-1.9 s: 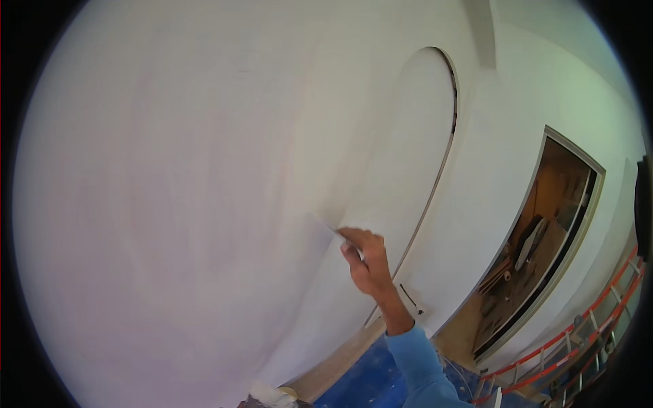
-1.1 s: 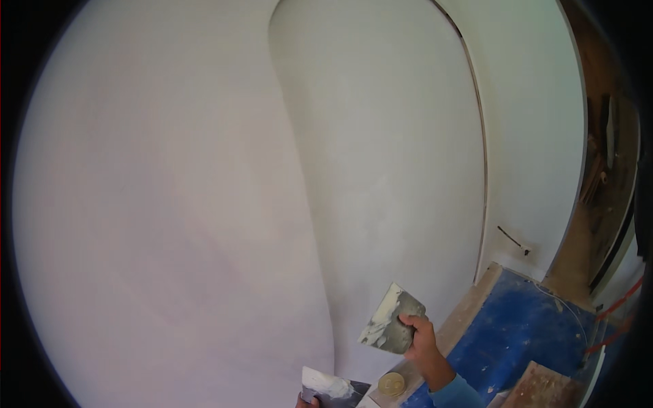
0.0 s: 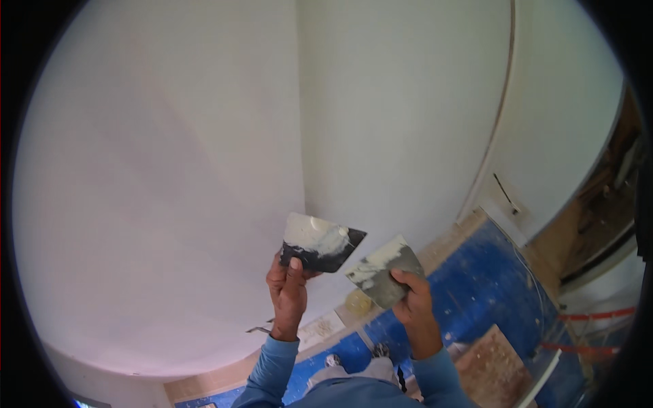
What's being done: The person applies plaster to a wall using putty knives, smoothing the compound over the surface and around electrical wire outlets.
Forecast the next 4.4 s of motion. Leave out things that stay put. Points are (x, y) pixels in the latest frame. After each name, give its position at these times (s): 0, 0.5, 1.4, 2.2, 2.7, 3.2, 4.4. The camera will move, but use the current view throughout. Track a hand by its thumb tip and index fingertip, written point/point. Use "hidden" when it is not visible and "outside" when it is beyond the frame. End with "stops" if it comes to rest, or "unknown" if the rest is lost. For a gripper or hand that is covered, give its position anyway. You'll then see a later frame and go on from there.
grey metal putty knife with plaster-smeared edge: (386, 272) (379, 279) outside outside hidden hidden hidden
metal putty knife with a mound of plaster: (320, 243) (333, 280) (380, 374) outside outside outside outside
long wooden stirring stick: hidden hidden (487, 392) outside outside hidden outside
left hand: (294, 260)/(301, 243) (316, 294)/(330, 276) (365, 364)/(381, 355) (397, 406)/(402, 404) outside outside outside
right hand: (396, 272)/(390, 255) (387, 282)/(385, 260) outside outside unknown

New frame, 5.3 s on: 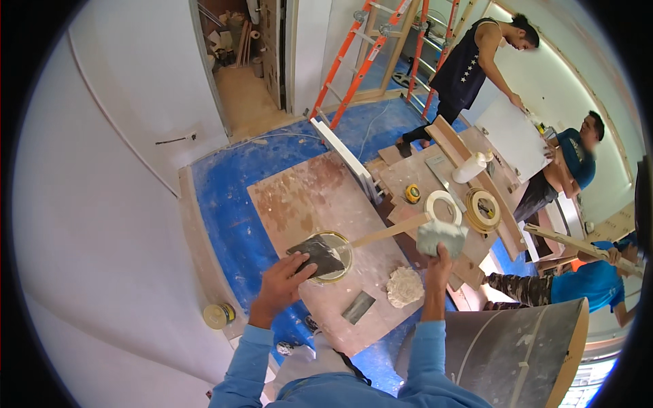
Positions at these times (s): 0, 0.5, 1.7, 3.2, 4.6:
grey metal putty knife with plaster-smeared edge: (441, 239) (362, 289) (367, 250) (183, 341) (149, 374)
metal putty knife with a mound of plaster: (316, 256) (313, 260) (324, 255) (169, 381) outside
left hand: (298, 274)/(312, 265) (297, 271)/(296, 258) (302, 256)/(305, 247) (177, 396)/(168, 387) outside
right hand: (443, 245)/(442, 234) (368, 290)/(365, 277) (371, 257)/(359, 243) (179, 335)/(174, 330) (154, 377)/(139, 363)

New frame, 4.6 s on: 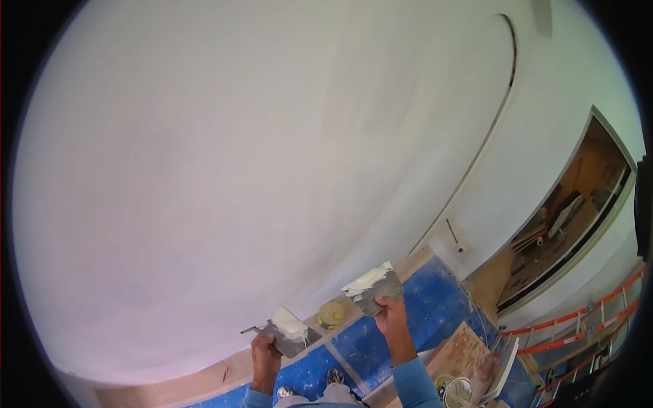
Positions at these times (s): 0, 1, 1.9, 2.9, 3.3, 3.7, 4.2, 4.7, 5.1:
grey metal putty knife with plaster-smeared edge: (372, 289) (389, 300) (384, 275) (428, 147) (424, 173) (409, 196) (427, 126) (398, 191) (373, 226)
metal putty knife with a mound of plaster: (289, 333) (319, 305) (306, 328) (302, 355) (303, 354) (305, 351) (299, 340) (296, 333) (290, 342)
left hand: (270, 335)/(275, 323) (304, 312)/(305, 300) (297, 334)/(296, 326) (291, 363)/(287, 355) (291, 362)/(288, 355) (293, 359)/(289, 349) (286, 350)/(279, 345) (282, 339)/(284, 328) (275, 347)/(276, 336)
right hand: (378, 296)/(379, 279) (396, 302)/(391, 292) (394, 278)/(386, 265) (431, 156)/(426, 143) (427, 181)/(421, 171) (413, 209)/(409, 196) (439, 145)/(432, 120) (396, 206)/(396, 183) (366, 235)/(371, 218)

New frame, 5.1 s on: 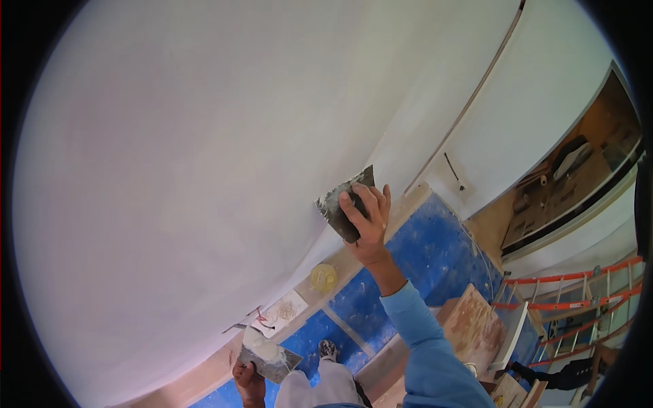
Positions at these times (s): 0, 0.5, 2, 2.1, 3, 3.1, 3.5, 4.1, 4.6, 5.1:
grey metal putty knife with plaster-smeared edge: (346, 204) (329, 247) (345, 194) (341, 205) (345, 209) (340, 207) (365, 142) (412, 267) (254, 376) (308, 335)
metal putty knife with a mound of plaster: (267, 355) (280, 350) (303, 363) (303, 365) (283, 365) (286, 367) (292, 369) (266, 353) (223, 380) (256, 381)
left hand: (250, 367)/(250, 348) (259, 358)/(262, 341) (276, 367)/(280, 345) (275, 370)/(279, 348) (256, 380)/(261, 359) (259, 380)/(264, 359) (266, 383)/(269, 359) (241, 367)/(243, 347) (216, 381)/(218, 372) (240, 383)/(244, 377)
right hand: (338, 218)/(340, 195) (327, 260)/(317, 246) (348, 210)/(344, 177) (340, 225)/(335, 194) (351, 221)/(348, 221) (347, 215)/(345, 215) (372, 162)/(373, 161) (427, 268)/(414, 249) (263, 377)/(255, 362) (315, 341)/(314, 320)

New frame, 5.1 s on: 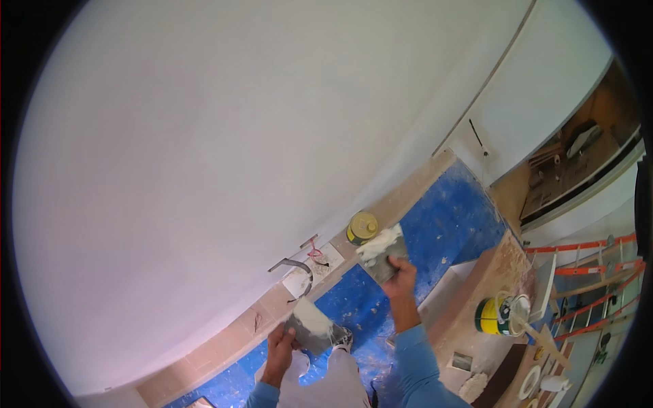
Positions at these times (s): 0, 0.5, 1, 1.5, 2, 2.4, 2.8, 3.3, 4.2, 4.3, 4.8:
grey metal putty knife with plaster-smeared edge: (383, 253) (423, 159) (423, 121) (386, 147) (428, 123) (426, 107) (393, 151) (362, 191) (356, 235) (367, 249) (346, 283)
metal putty knife with a mound of plaster: (312, 326) (321, 311) (318, 299) (320, 299) (317, 299) (317, 298) (322, 295) (322, 297) (321, 307) (327, 302) (337, 293)
left hand: (292, 331)/(297, 322) (304, 309)/(309, 305) (303, 304)/(306, 301) (306, 303)/(308, 300) (302, 301)/(305, 306) (302, 298)/(304, 305) (306, 294)/(307, 299) (305, 297)/(311, 291) (306, 312)/(310, 306) (312, 307)/(316, 299) (321, 292)/(325, 285)
right hand: (393, 258)/(388, 237) (421, 169)/(424, 159) (422, 137)/(418, 122) (396, 164)/(388, 154) (430, 132)/(431, 121) (427, 120)/(423, 99) (404, 164)/(390, 149) (369, 199)/(357, 190) (357, 239)/(354, 233) (367, 249)/(363, 244) (352, 292)/(346, 285)

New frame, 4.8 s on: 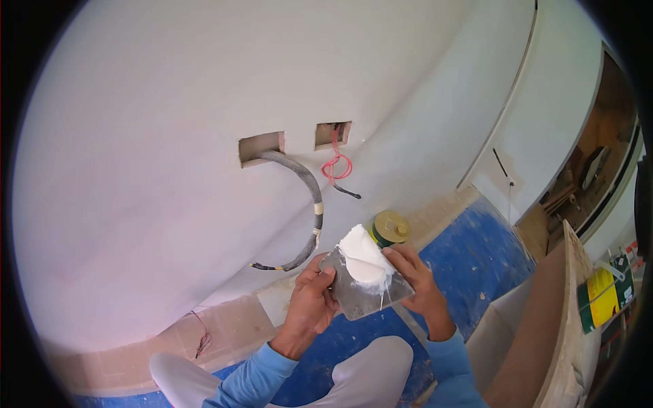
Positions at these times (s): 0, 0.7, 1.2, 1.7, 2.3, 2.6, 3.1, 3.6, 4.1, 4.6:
grey metal putty knife with plaster-smeared edge: (386, 251) (438, 47) (370, 157) (391, 242) (321, 314) (387, 229) (385, 122) (380, 110) (406, 122) (371, 126)
metal putty knife with a mound of plaster: (364, 273) (287, 344) (289, 338) (286, 305) (257, 296) (229, 315) (229, 346) (243, 342) stops
left hand: (330, 266)/(342, 253) (255, 342)/(264, 329) (258, 335)/(266, 325) (248, 301)/(261, 288) (234, 304)/(237, 292) (194, 318)/(203, 302) (198, 347)/(205, 331) (210, 345)/(214, 327) (216, 347)/(219, 325) (216, 345)/(218, 324)
right hand: (394, 277)/(386, 251) (437, 66)/(433, 43) (369, 181)/(356, 154) (400, 261)/(394, 241) (339, 339)/(312, 333) (405, 256)/(388, 238) (382, 149)/(370, 143) (378, 137)/(365, 135) (400, 146)/(389, 141) (367, 153)/(355, 149)

